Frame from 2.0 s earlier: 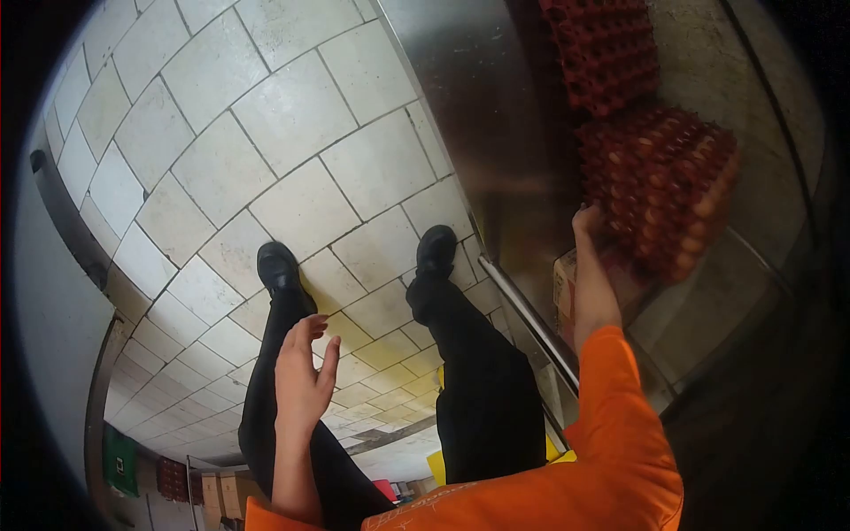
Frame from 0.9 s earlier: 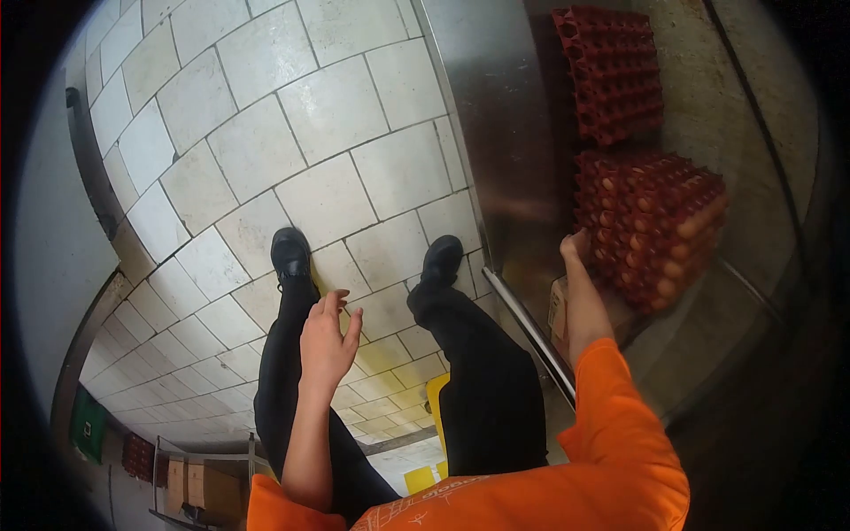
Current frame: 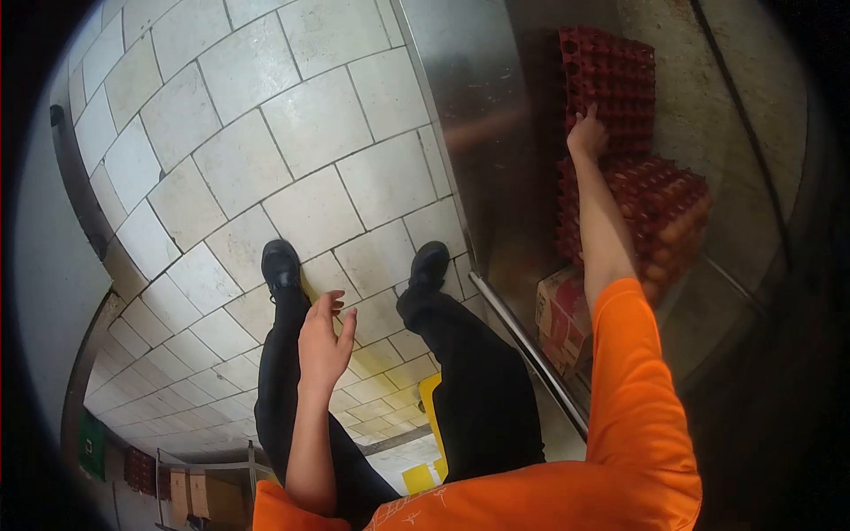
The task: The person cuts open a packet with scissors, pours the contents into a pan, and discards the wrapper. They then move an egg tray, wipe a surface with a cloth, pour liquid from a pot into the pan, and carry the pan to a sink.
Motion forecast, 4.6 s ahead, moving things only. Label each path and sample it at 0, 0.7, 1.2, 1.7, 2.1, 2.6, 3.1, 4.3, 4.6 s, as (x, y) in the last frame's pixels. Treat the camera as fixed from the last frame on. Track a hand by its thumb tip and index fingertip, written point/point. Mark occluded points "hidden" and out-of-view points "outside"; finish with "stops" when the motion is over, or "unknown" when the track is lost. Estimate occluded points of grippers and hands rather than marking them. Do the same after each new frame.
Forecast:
white-handled scissors: hidden hidden (750, 474) (750, 474) (750, 474) (750, 474) (750, 474) (671, 504) (636, 490)
left hand: (353, 311)/(343, 298) (332, 338)/(338, 322) unknown
right hand: (584, 113)/(597, 104) (506, 146)/(539, 128) unknown

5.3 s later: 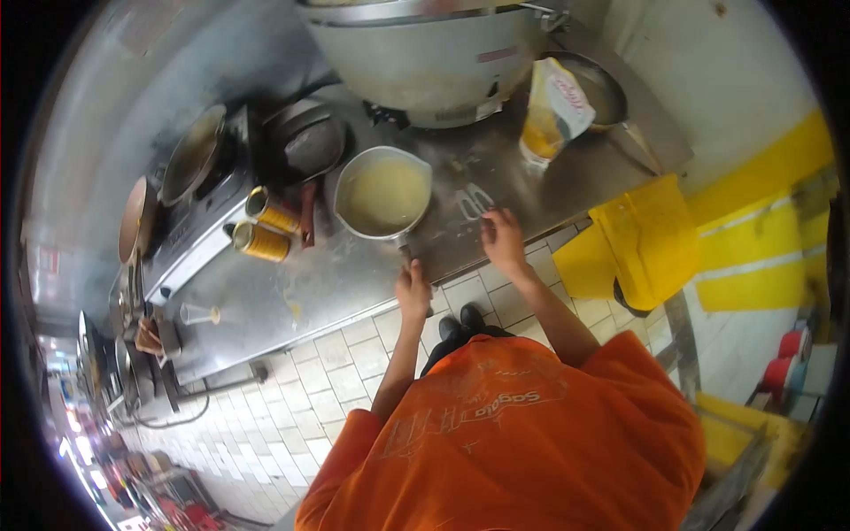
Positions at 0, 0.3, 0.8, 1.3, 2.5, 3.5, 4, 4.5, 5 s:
metal saucepan with wooden handle: (382, 194) (384, 194) (384, 192) (430, 196) (607, 87) (635, 58) (634, 37) (588, 150) (367, 235)
dark frying pan with oil: (595, 93) (595, 93) (595, 93) (597, 95) (623, 117) (610, 120) (594, 108) stops
left hand: (414, 262)/(419, 273) (422, 269)/(424, 273) (428, 258)/(431, 270) (496, 276)/(501, 294) (623, 152)/(614, 154) (637, 126)/(628, 121) (663, 110)/(660, 125) (609, 277)/(602, 279) (435, 283)/(443, 296)
right hand: (488, 226)/(489, 216) (517, 251)/(518, 238) (637, 162)/(650, 151) (641, 148)/(644, 152) (644, 172)/(646, 180) (642, 173)/(641, 180) (640, 173)/(642, 180) (655, 163)/(658, 157) (550, 148)/(557, 127)

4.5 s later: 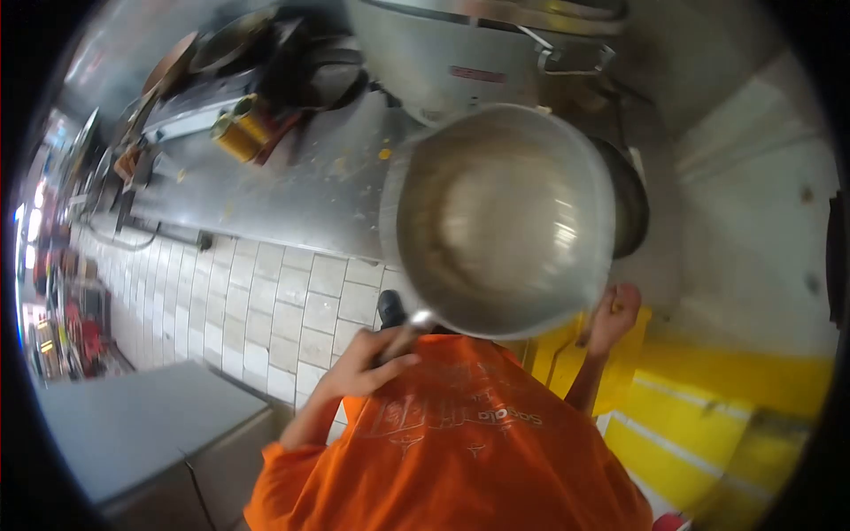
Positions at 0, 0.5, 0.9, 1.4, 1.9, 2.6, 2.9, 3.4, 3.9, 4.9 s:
metal saucepan with wooden handle: (502, 222) (294, 181) (302, 168) (306, 156) (305, 156) (305, 156) (305, 156) (305, 156) (315, 148) (333, 133)
white-handled scissors: (410, 199) (410, 199) (410, 199) (410, 199) (412, 196) (370, 207) (373, 203) (362, 188) stops
yellow and white oil pouch: (526, 169) (525, 167) (484, 164) stops
red and black scissors: hidden hidden hidden hidden (512, 226) (391, 203) (391, 190) (379, 177) stops
left hand: (414, 355)/(414, 352) (312, 253)/(314, 268) (315, 236)/(321, 246) (319, 220)/(310, 218) (410, 211)/(393, 194) (359, 208)/(346, 196) (361, 211)/(356, 202) (350, 208)/(347, 195) (311, 232)/(303, 214) (191, 191)/(185, 193)
right hand: (612, 287)/(621, 283) (498, 200)/(525, 185) (476, 204)/(499, 179) (519, 172)/(532, 161) (502, 240)/(513, 247) (402, 216)/(405, 211) (384, 210)/(386, 203) (383, 191)/(386, 186) (339, 215)/(336, 205) (345, 203)/(342, 184)

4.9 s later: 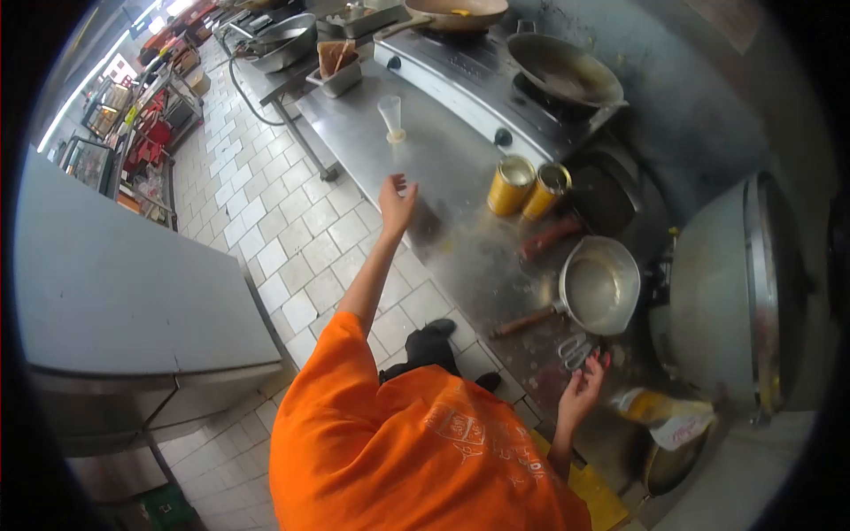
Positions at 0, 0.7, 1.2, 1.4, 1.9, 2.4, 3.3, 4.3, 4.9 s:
clear plastic measuring cup: (392, 118) (392, 118) (392, 118) (392, 118) (395, 111) (527, 283) (648, 410) hidden hidden
left hand: (419, 185)/(406, 177) (323, 96)/(325, 102) (320, 91)/(318, 92) (316, 93)/(317, 96) (404, 126)/(397, 110) (526, 304)/(533, 277) (617, 434)/(638, 410) (677, 430)/(684, 408) (673, 466)/(677, 450)
right hand: (580, 373)/(591, 359) (551, 331)/(560, 320) (531, 297)/(540, 286) (527, 294)/(537, 280) (533, 329)/(545, 320) (528, 390)/(542, 384) (591, 524)/(599, 525) (699, 469)/(702, 470) (630, 501)/(622, 505)

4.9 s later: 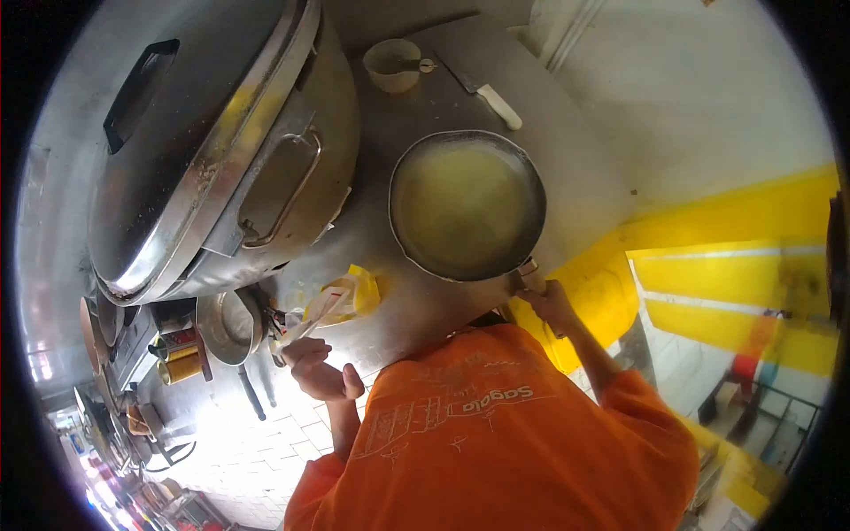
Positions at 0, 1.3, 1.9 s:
dark frying pan with oil: (467, 206) (621, 448) (656, 464)
left hand: (346, 364)/(319, 356) (580, 407)/(582, 399) (631, 405)/(630, 400)
right hand: (523, 295)/(528, 300) (560, 491)/(555, 494) (609, 493)/(604, 498)

